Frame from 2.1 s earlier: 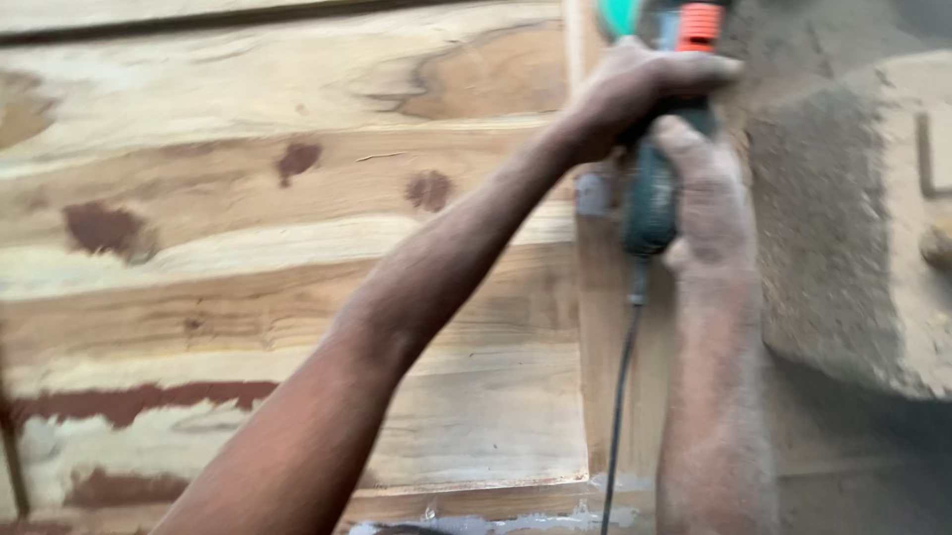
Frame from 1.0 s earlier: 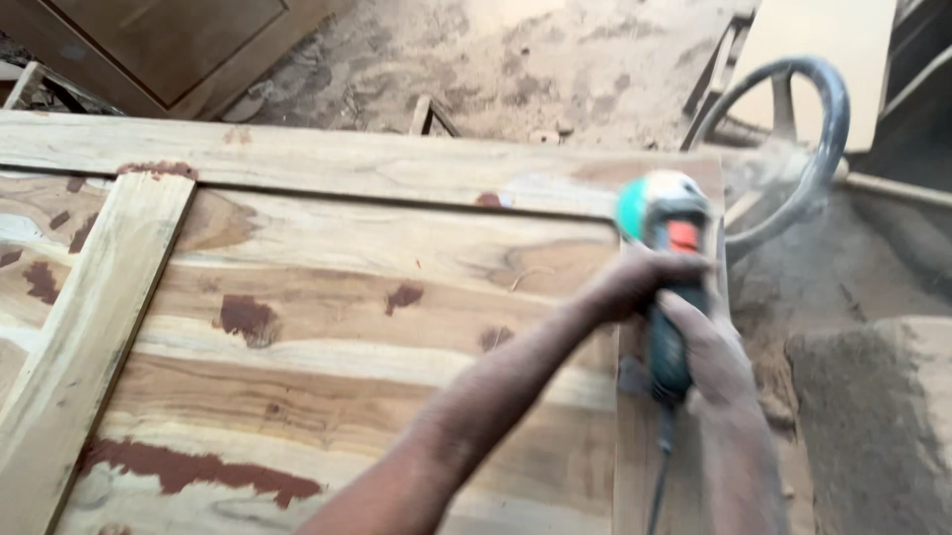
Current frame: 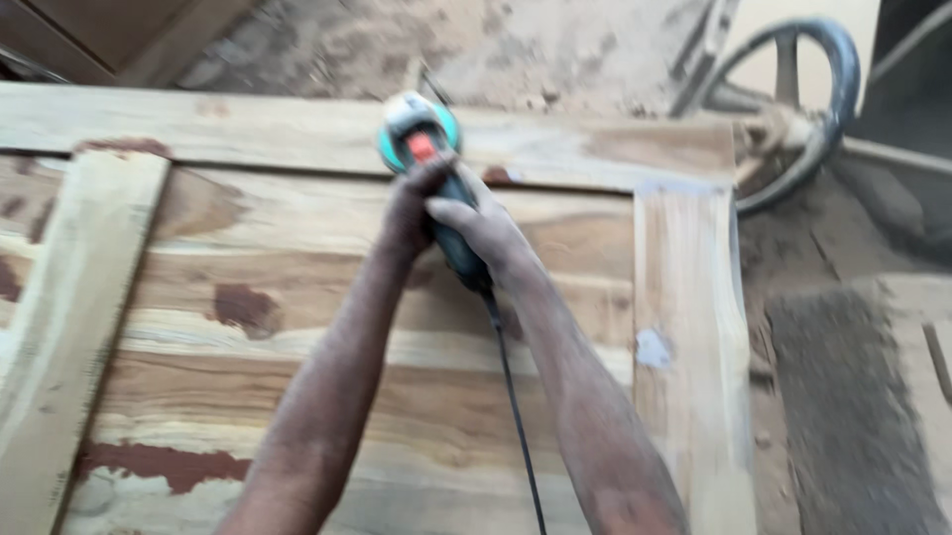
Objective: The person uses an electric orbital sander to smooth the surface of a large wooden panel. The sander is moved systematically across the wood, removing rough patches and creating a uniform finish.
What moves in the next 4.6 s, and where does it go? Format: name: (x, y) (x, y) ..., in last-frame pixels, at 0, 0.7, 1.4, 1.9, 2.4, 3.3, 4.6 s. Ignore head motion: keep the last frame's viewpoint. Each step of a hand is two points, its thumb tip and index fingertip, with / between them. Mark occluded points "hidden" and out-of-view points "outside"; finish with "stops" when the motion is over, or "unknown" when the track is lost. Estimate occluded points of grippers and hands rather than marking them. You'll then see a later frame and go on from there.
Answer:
electric sander with green disc: (437, 184) (761, 198) (506, 159) (432, 203) (668, 260) (612, 226) (740, 357)
left hand: (443, 159)/(453, 162) (802, 187)/(792, 191) (529, 141)/(538, 154) (443, 181)/(456, 186) (705, 256)/(692, 262) (632, 209)/(628, 219) (776, 358)/(751, 340)
right hand: (436, 204)/(446, 163) (752, 212)/(743, 182) (492, 185)/(499, 151) (426, 228)/(449, 185) (654, 295)/(663, 259) (614, 259)/(629, 220) (746, 406)/(745, 349)

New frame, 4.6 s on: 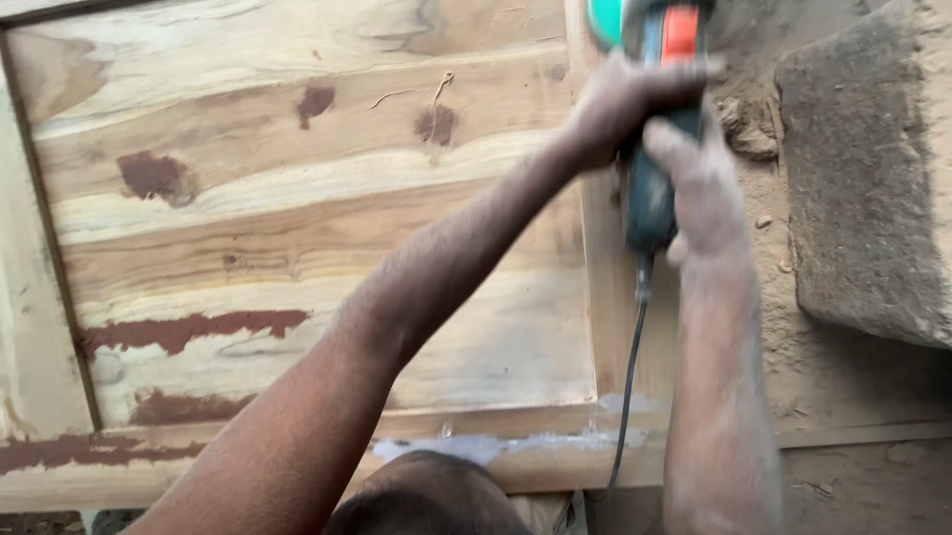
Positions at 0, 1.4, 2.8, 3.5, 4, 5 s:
electric sander with green disc: (666, 92) (600, 175) (647, 128) (603, 508) (506, 433) (427, 277)
left hand: (708, 82)/(692, 75) (631, 153)/(630, 127) (690, 109)/(683, 110) outside/(626, 467) (527, 461)/(521, 401) (452, 275)/(454, 253)
right hand: (656, 140)/(672, 80) (590, 226)/(611, 170) (647, 149)/(664, 115) (570, 533)/(606, 497) (471, 489)/(502, 437) (399, 331)/(428, 277)

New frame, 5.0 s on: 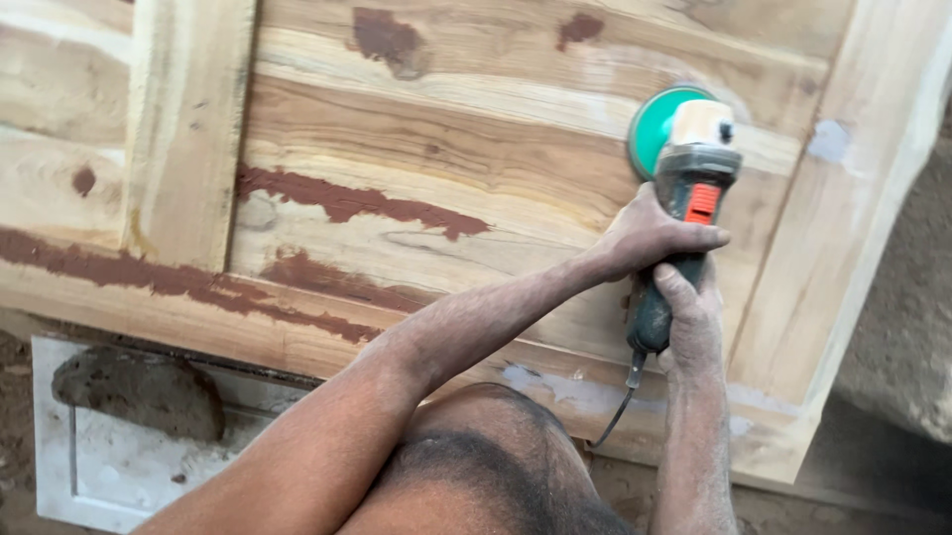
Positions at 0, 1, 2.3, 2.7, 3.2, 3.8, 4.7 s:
electric sander with green disc: (680, 226) (669, 158) (681, 241) (526, 123) (392, 151) (376, 122) (362, 107)
left hand: (719, 231)/(694, 213) (707, 160)/(689, 151) (713, 251)/(691, 221) (557, 111)/(550, 101) (421, 141)/(424, 125) (404, 120)/(413, 109) (385, 103)/(393, 91)
right hand: (659, 264)/(673, 226) (643, 196)/(659, 162) (654, 282)/(669, 244) (520, 173)/(528, 128) (383, 201)/(396, 167) (355, 177)/(376, 137) (348, 162)/(370, 118)

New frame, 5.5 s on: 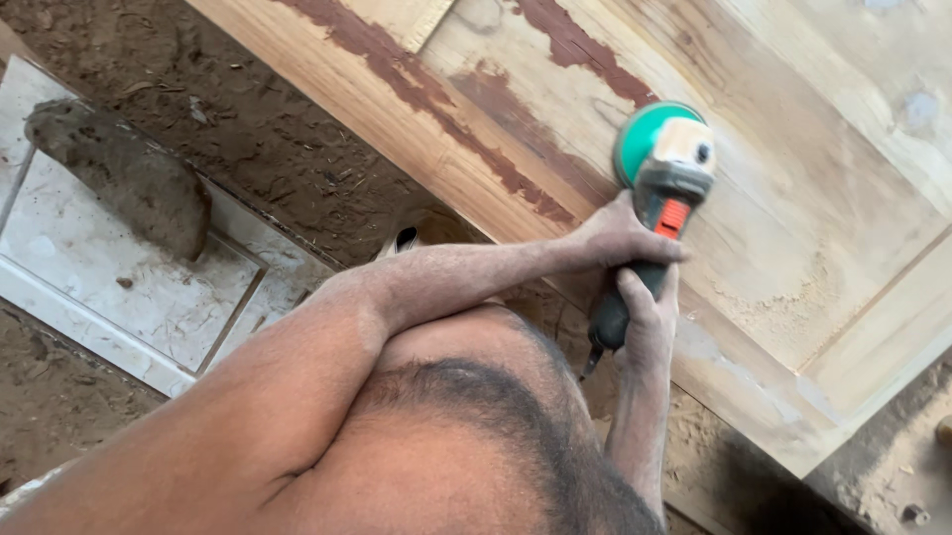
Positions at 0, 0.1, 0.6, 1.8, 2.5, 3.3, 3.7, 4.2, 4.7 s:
electric sander with green disc: (652, 235) (638, 219) (541, 96) (578, 173) (674, 260) (530, 64) (581, 140) (654, 239) (533, 117)
left hand: (682, 254)/(664, 224) (668, 235)/(656, 205) (573, 103)/(567, 79) (608, 183)/(601, 157) (693, 286)/(660, 237) (561, 73)/(558, 65) (606, 157)/(611, 137) (672, 268)/(642, 218) (565, 132)/(554, 109)
right hand: (626, 276)/(654, 238) (611, 261)/(640, 222) (520, 145)/(544, 105) (552, 216)/(579, 183) (632, 284)/(668, 257) (502, 111)/(532, 80) (542, 168)/(585, 149) (613, 263)/(653, 246) (516, 168)/(544, 133)

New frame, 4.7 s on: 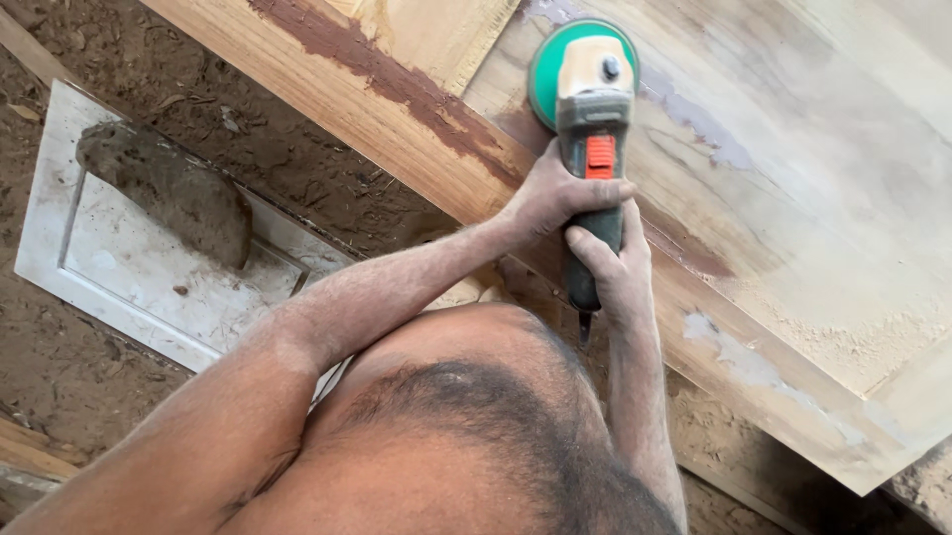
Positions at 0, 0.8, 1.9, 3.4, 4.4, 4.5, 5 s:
electric sander with green disc: (592, 174) (739, 312) (590, 96) (742, 306) (667, 248) (684, 263) (637, 196)
left hand: (629, 195)/(612, 156) (763, 347)/(725, 275) (623, 116)/(616, 89) (763, 334)/(732, 271) (707, 264)/(679, 224) (721, 277)/(694, 235) (665, 203)/(649, 173)
right hand: (578, 235)/(604, 186) (700, 348)/(737, 313) (564, 161)/(586, 112) (704, 336)/(740, 304) (668, 307)/(669, 257) (684, 321)/(684, 272) (649, 262)/(641, 199)

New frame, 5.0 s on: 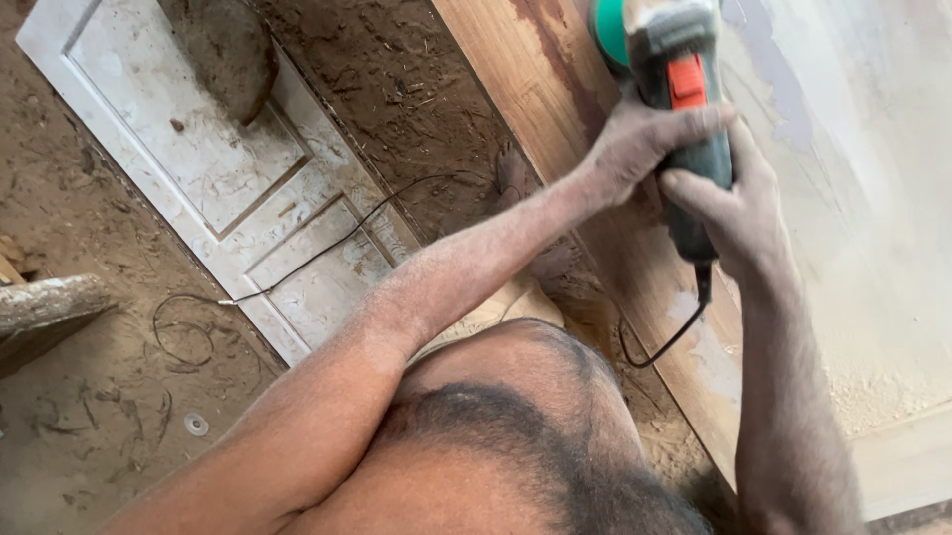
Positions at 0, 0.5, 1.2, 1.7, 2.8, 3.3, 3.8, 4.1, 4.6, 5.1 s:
electric sander with green disc: (686, 113) (719, 187) (776, 370) (794, 433) (813, 403) (798, 138) outside outside outside outside
left hand: (714, 122)/(705, 102) (750, 201)/(738, 180) (817, 410)/(771, 331) (824, 480)/(767, 384) (844, 438)/(814, 392) (859, 148)/(836, 120) outside outside outside outside
right hand: (671, 182)/(687, 122) (702, 253)/(716, 194) (748, 424)/(774, 382) (757, 476)/(777, 442) (775, 433)/(806, 399) (754, 181)/(790, 158) outside outside outside outside

